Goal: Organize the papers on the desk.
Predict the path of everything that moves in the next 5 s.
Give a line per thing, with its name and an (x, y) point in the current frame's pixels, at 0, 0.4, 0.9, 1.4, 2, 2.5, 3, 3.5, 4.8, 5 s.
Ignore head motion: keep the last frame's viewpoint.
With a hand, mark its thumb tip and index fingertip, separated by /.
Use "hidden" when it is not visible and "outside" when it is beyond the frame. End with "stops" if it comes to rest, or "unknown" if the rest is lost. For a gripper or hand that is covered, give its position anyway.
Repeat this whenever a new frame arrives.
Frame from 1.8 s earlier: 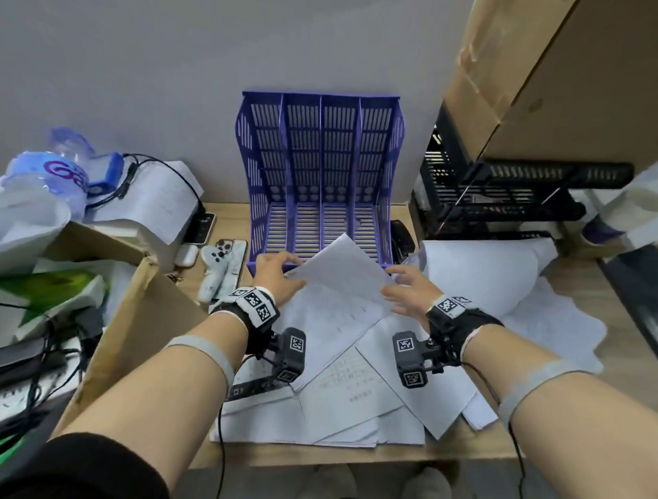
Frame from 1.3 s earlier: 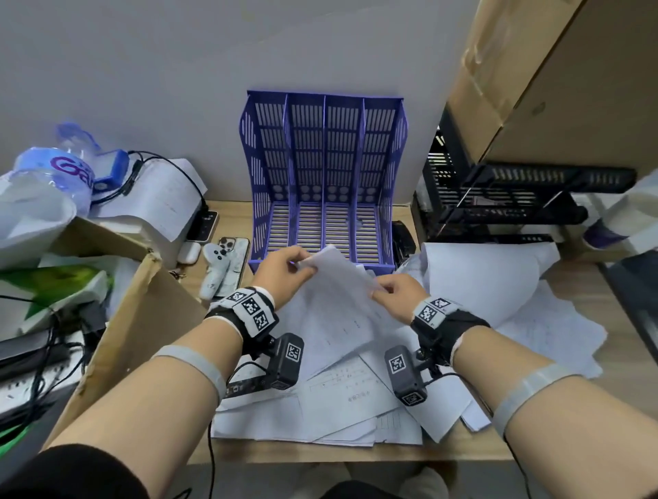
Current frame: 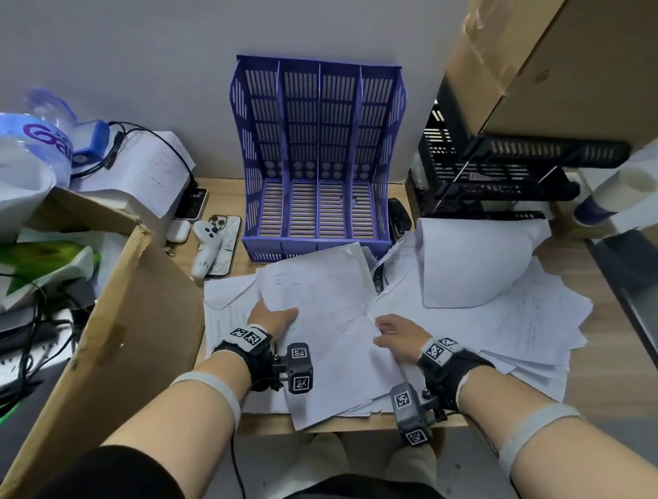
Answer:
white sheets with faint writing: (327, 331) (274, 318) (261, 324) (233, 313) stops
curled handout with black stripe: (475, 259) (475, 259) (475, 259) (475, 259) (484, 251) (544, 198) (385, 258) (304, 317) (313, 307) (313, 307)
paper bundle with title page: (529, 314) (529, 314) (529, 314) (529, 314) (529, 314) (529, 314) (529, 314) (529, 314) (451, 278) (459, 301)
left hand: (299, 309)/(280, 310) (236, 301)/(238, 301) (293, 278)/(282, 261) (451, 276)/(418, 264) (443, 249)/(424, 236) (524, 206)/(502, 197) (350, 210)/(343, 207) (337, 286)/(340, 281) (478, 289)/(479, 298) (465, 291)/(438, 299)
right hand: (375, 341)/(377, 322) (369, 324)/(374, 305) (432, 323)/(435, 315) (489, 333)/(501, 322) (508, 284)/(511, 287) (582, 165)/(565, 172) (434, 249)/(437, 260) (357, 326)/(354, 319) (544, 316)/(551, 316) (568, 345)/(569, 323)

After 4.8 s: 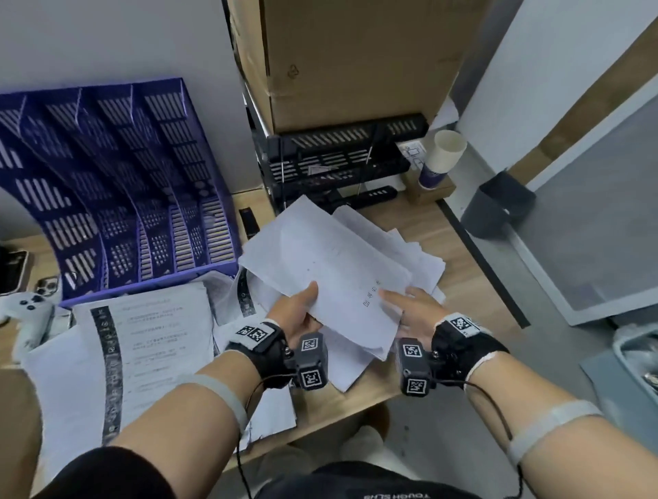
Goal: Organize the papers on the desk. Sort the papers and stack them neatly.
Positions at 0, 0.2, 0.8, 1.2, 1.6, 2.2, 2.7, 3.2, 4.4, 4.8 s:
paper bundle with title page: (329, 270) (349, 286) (365, 284) (379, 271) (377, 270) (321, 296) (332, 283) (185, 356) outside outside
sheets with printed table: hidden hidden hidden hidden hidden hidden hidden (281, 279) (244, 326) (251, 288)
left hand: (318, 287)/(323, 295) (315, 290)/(302, 300) (308, 294)/(306, 288) (322, 289)/(301, 286) (346, 285)/(339, 292) (300, 308)/(254, 309) (303, 290)/(302, 281) (129, 328)/(127, 330) (204, 379)/(211, 375) (204, 288)/(228, 317)
right hand: (380, 295)/(395, 290) (418, 310)/(423, 286) (424, 298)/(416, 296) (428, 304)/(430, 309) (417, 316)/(414, 302) (373, 294)/(381, 272) (365, 284)/(370, 268) (253, 346)/(246, 327) (278, 289)/(277, 288) (300, 257)/(299, 252)

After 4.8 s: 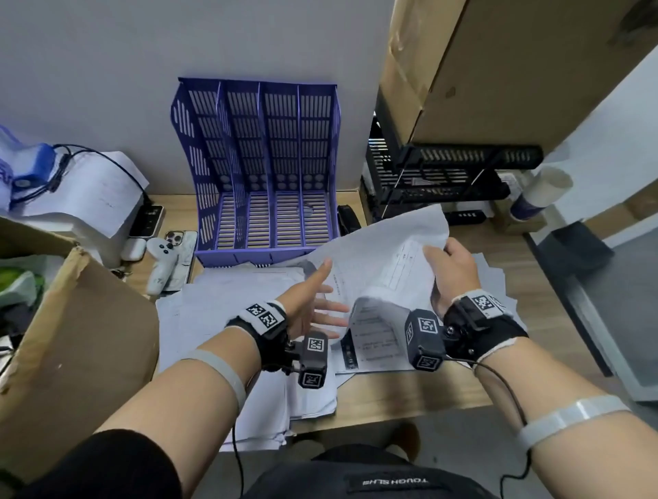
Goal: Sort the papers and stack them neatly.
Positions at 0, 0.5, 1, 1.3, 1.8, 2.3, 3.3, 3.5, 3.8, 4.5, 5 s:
sheets with printed table: (386, 268) (460, 241) (424, 258) (299, 302) (216, 346) (201, 327) (201, 327) (201, 327) (201, 327) (201, 327) hidden
creased papers with two black stripes: (299, 340) (299, 340) (299, 340) (299, 340) (299, 340) (297, 322) (349, 226) (393, 203) (413, 217) (291, 322) (230, 343)
loose creased printed sheet: hidden hidden hidden hidden hidden hidden (319, 344) (356, 352) stops
left hand: (335, 261)/(336, 293) (368, 243)/(378, 304) (365, 272)/(374, 254) (246, 299)/(251, 302) (205, 347)/(171, 320) (298, 346)/(299, 338) (334, 285)/(304, 281) (346, 259)/(337, 274) (363, 232)/(359, 260) (239, 332)/(242, 310) (199, 326)/(192, 312)
right hand: (421, 252)/(419, 248) (496, 263)/(503, 244) (463, 301)/(457, 287) (349, 331)/(342, 317) (311, 341)/(325, 352) (319, 324)/(318, 325) (426, 215)/(417, 217) (471, 215)/(462, 215) (446, 266)/(443, 254) (346, 321)/(337, 303) (287, 334)/(293, 309)

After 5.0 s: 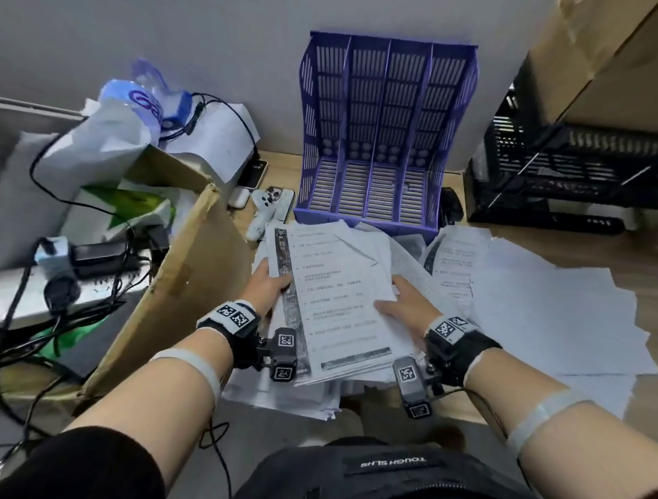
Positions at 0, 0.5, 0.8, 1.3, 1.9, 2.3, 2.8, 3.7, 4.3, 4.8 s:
creased papers with two black stripes: (331, 298) (308, 309) (302, 317) (308, 321) (316, 324) (322, 292) (366, 223) (322, 257) (300, 298) (300, 298)
loose creased printed sheet: (409, 265) (385, 272) (388, 300) (390, 309) hidden hidden hidden hidden hidden hidden
gray densely printed sheet: (411, 245) (411, 245) (411, 245) (411, 245) (411, 245) (411, 245) (411, 245) (411, 245) (411, 245) (393, 296)
left hand: (290, 277)/(285, 263) (279, 296)/(272, 289) (268, 302)/(262, 288) (268, 318)/(255, 308) (286, 318)/(260, 292) (303, 291)/(275, 281) (335, 231)/(324, 211) (297, 223)/(286, 216) (333, 291)/(341, 289) (384, 298)/(359, 283)
right hand: (370, 305)/(378, 283) (391, 297)/(394, 278) (409, 301)/(426, 288) (412, 320)/(404, 306) (350, 318)/(367, 309) (359, 299)/(361, 290) (398, 243)/(405, 218) (357, 246)/(357, 242) (393, 325)/(386, 305) (415, 364)/(448, 316)

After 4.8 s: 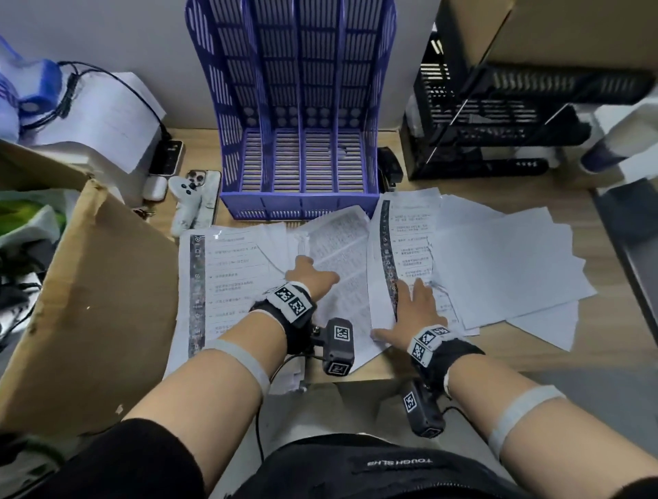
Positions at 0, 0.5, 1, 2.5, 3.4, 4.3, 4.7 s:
printed papers with one black stripe: (411, 257) (412, 253) (375, 268) (376, 303) (370, 320) (390, 215) (318, 235)
gray densely printed sheet: (341, 273) (362, 265) (336, 244) hidden hidden hidden hidden
left hand: (334, 275)/(307, 263) (352, 264)/(336, 271) (321, 276)/(309, 286) (348, 269)/(316, 270) (345, 272)/(306, 260) (365, 188)/(366, 182) (264, 212)/(250, 204)
right hand: (375, 335)/(400, 280) (402, 326)/(397, 282) (380, 329)/(349, 320) (412, 275)/(419, 259) (403, 276)/(400, 267) (430, 225)/(432, 211) (360, 245)/(351, 232)

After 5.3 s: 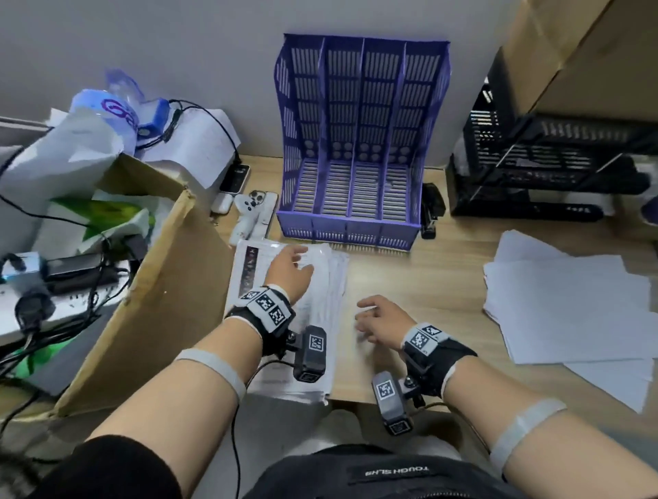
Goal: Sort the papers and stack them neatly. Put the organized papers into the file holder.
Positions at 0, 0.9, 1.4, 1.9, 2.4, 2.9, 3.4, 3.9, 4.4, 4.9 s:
printed papers with one black stripe: (288, 314) (269, 309) (269, 309) (269, 309) (269, 309) (269, 309) (269, 309) (269, 309) hidden hidden
plain text sheets with blank backs: (568, 311) (568, 311) (522, 298) (469, 290) (433, 321) (420, 323) (428, 249) (446, 261) (300, 303) (292, 314)
left hand: (310, 265)/(305, 251) (493, 303)/(487, 312) (446, 310)/(453, 313) (379, 288)/(375, 301) (364, 293)/(362, 300) (392, 309)/(390, 300) (386, 238)/(372, 242) (394, 250)/(388, 257) (261, 270)/(238, 252) (260, 324)/(246, 317)
right hand: (363, 321)/(358, 308) (570, 377)/(552, 333) (515, 343)/(500, 322) (548, 263)/(531, 257) (492, 298)/(480, 290) (465, 311)/(472, 280) (469, 268)/(465, 249) (447, 276)/(454, 269) (336, 301)/(347, 283) (310, 315)/(329, 323)

